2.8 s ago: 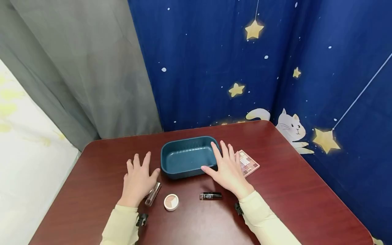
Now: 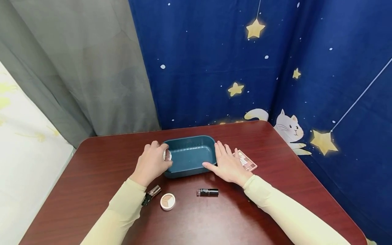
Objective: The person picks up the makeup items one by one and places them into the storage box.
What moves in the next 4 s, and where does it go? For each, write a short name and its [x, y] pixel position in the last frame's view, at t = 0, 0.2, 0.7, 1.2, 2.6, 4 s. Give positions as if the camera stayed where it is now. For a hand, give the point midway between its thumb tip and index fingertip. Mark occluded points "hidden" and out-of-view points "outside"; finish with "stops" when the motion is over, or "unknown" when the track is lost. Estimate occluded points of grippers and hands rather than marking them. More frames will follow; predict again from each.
clear round case with blue puff: [166, 156] [173, 153] [182, 151] [188, 148] [204, 152] [204, 152]
left hand: [164, 156] [172, 154] [183, 154] [188, 153] [201, 152] [203, 154]

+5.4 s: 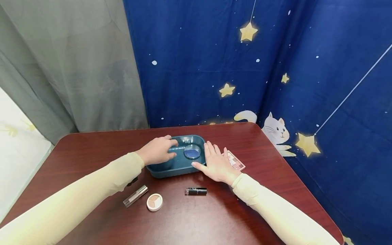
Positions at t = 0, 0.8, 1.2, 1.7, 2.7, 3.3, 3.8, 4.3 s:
silver-brown lip gloss tube: [135, 196] [135, 196] [135, 196] [139, 194] [139, 193] [141, 189] [154, 172] [169, 161]
left hand: [174, 151] [154, 157] [140, 175] [136, 194] [134, 193] [136, 189] [153, 173] [168, 162]

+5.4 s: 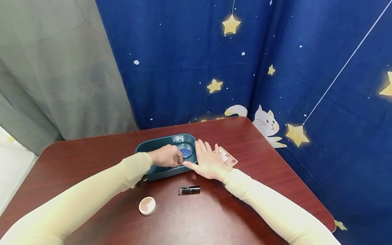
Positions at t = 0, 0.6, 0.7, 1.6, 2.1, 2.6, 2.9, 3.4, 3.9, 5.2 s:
left hand: [175, 165] [182, 166] [182, 165] [187, 164] [186, 163] [184, 159] [183, 158] [178, 156] [173, 154] [152, 176]

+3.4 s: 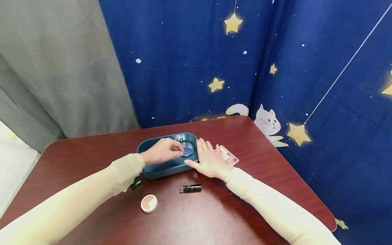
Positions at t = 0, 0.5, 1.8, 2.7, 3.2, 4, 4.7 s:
round white concealer compact: [149, 203] [149, 203] [149, 203] [148, 204] [148, 204] [149, 201] [152, 190]
left hand: [180, 155] [175, 153] [154, 174] [149, 205] [147, 207] [148, 204] [151, 192]

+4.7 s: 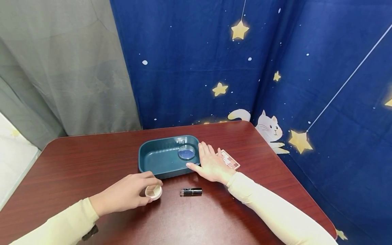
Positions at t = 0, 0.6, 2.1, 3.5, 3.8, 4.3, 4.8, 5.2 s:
round white concealer compact: [154, 192] [160, 173] [171, 159] [180, 162] stops
left hand: [153, 194] [160, 175] [172, 160] [180, 161] [181, 161] [181, 161] [180, 158] [177, 154]

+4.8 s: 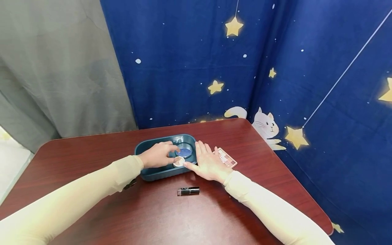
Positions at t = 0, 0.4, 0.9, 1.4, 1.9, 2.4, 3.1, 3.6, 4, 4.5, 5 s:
left hand: [176, 157] [173, 153] [168, 153] [163, 155] [154, 155] [146, 158] [140, 160] unknown

